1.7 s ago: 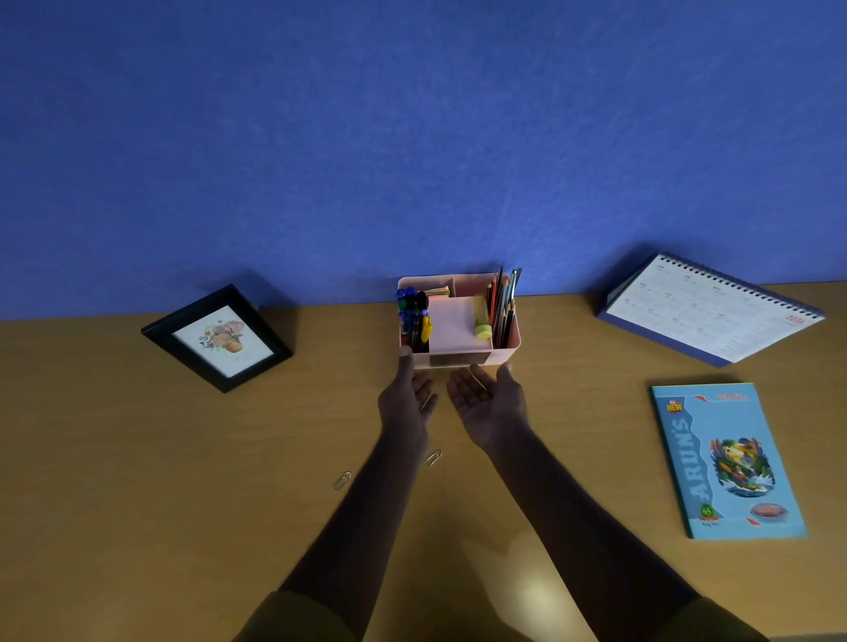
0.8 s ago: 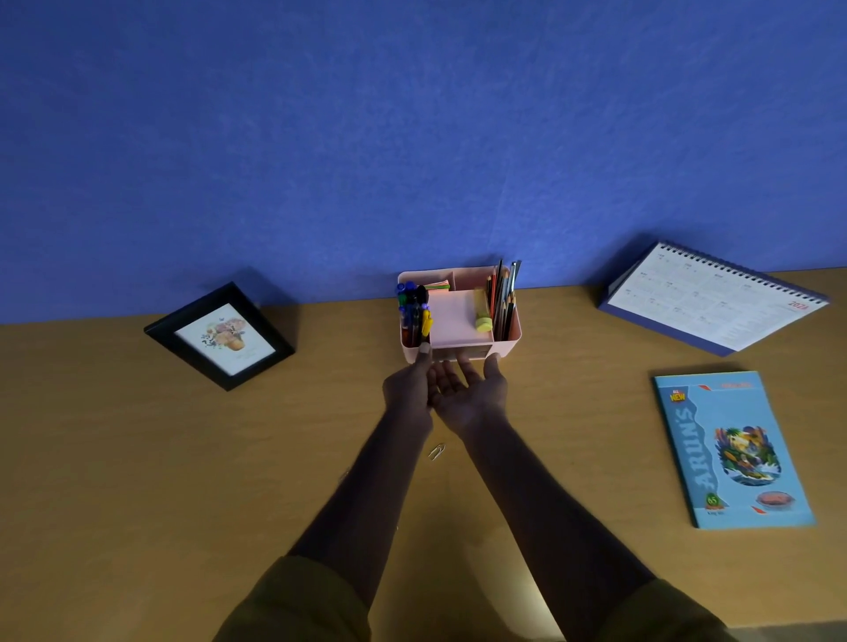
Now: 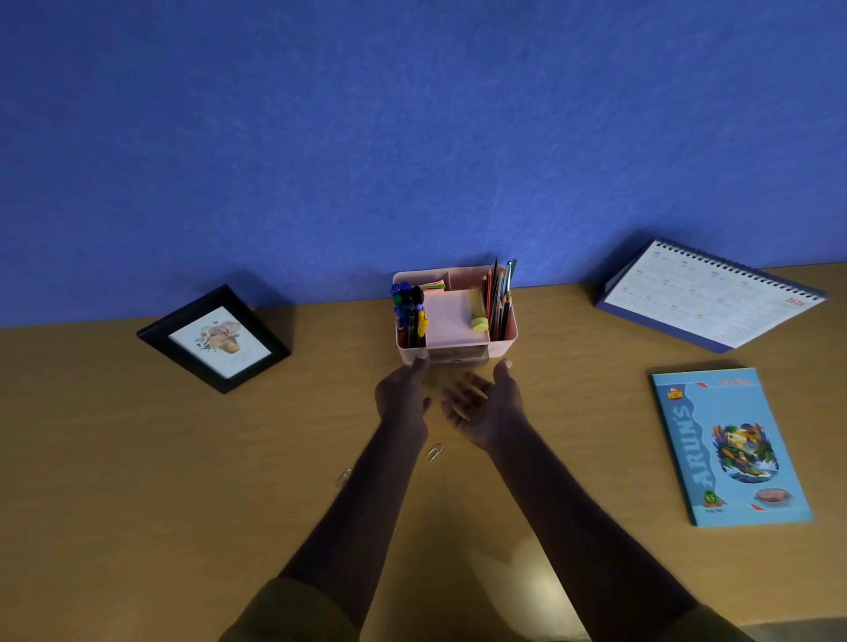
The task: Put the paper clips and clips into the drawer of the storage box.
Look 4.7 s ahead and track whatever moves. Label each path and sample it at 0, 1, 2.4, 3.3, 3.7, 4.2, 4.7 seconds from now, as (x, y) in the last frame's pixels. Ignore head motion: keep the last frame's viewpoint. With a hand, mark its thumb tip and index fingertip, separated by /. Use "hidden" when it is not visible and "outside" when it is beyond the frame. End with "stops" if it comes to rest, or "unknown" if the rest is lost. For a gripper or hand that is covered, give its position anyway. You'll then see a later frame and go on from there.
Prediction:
silver paper clip: (343, 477) (343, 477) (343, 477) (347, 476) (344, 470) (347, 466) (455, 379)
left hand: (428, 356)/(425, 369) (426, 389)/(449, 394) (338, 498)/(330, 483) (339, 513)/(337, 512) (343, 519)/(337, 505) (339, 479)/(340, 487) (443, 381)/(439, 390)
right hand: (498, 361)/(460, 374) (507, 371)/(493, 372) (455, 470)/(450, 461) (429, 442)/(430, 441) (462, 367)/(465, 361) (470, 372)/(469, 363) (529, 503)/(526, 501)

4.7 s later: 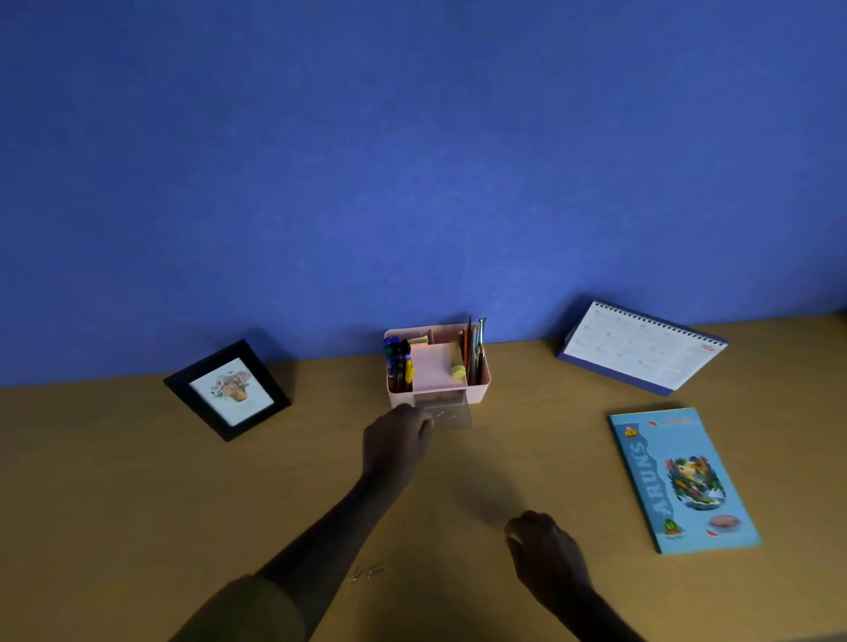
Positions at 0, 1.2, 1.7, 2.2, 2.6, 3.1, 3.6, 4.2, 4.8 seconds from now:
silver paper clip: (359, 574) (359, 574) hidden hidden hidden (438, 510) (446, 419) hidden hidden
left hand: (428, 417)/(425, 426) (400, 475)/(397, 474) (357, 566)/(358, 568) (367, 563)/(361, 560) (391, 548)/(386, 555) (431, 503)/(433, 507) (382, 572)/(375, 561) (370, 559)/(371, 554) (383, 553)/(379, 539)
right hand: (508, 532)/(507, 533) (522, 562)/(519, 570) (496, 583)/(492, 590) (491, 595)/(489, 599) (476, 586)/(472, 588) (442, 507)/(441, 513) (452, 423)/(453, 432) (445, 406)/(458, 404) (443, 483)/(442, 485)

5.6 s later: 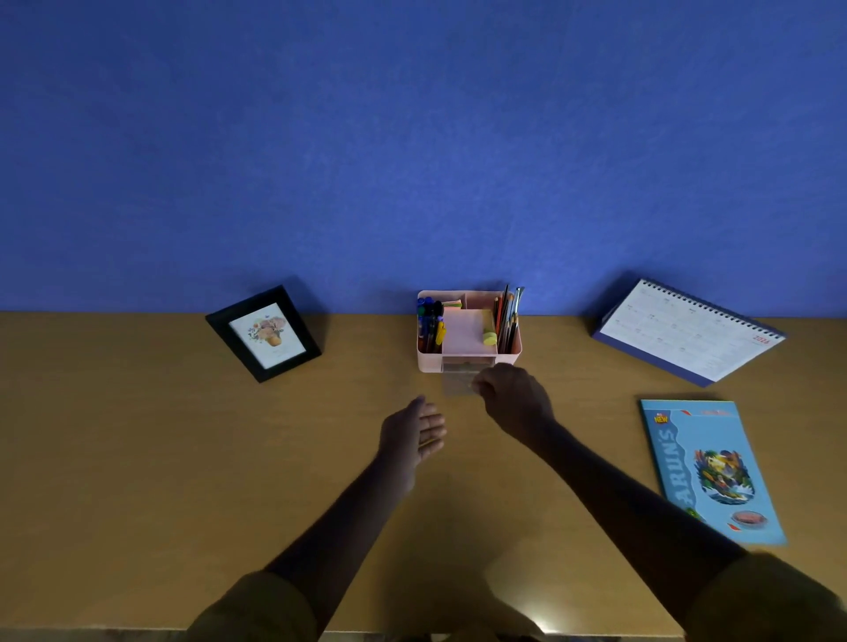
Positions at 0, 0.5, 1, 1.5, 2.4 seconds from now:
left hand: (427, 404)/(440, 417) (414, 379)/(442, 400) (405, 374)/(449, 399) (406, 359)/(452, 379) (426, 350)/(458, 367)
right hand: (481, 383)/(479, 391) (485, 375)/(485, 370) (487, 416)/(482, 401) (490, 394)/(484, 378) (493, 371)/(489, 365)

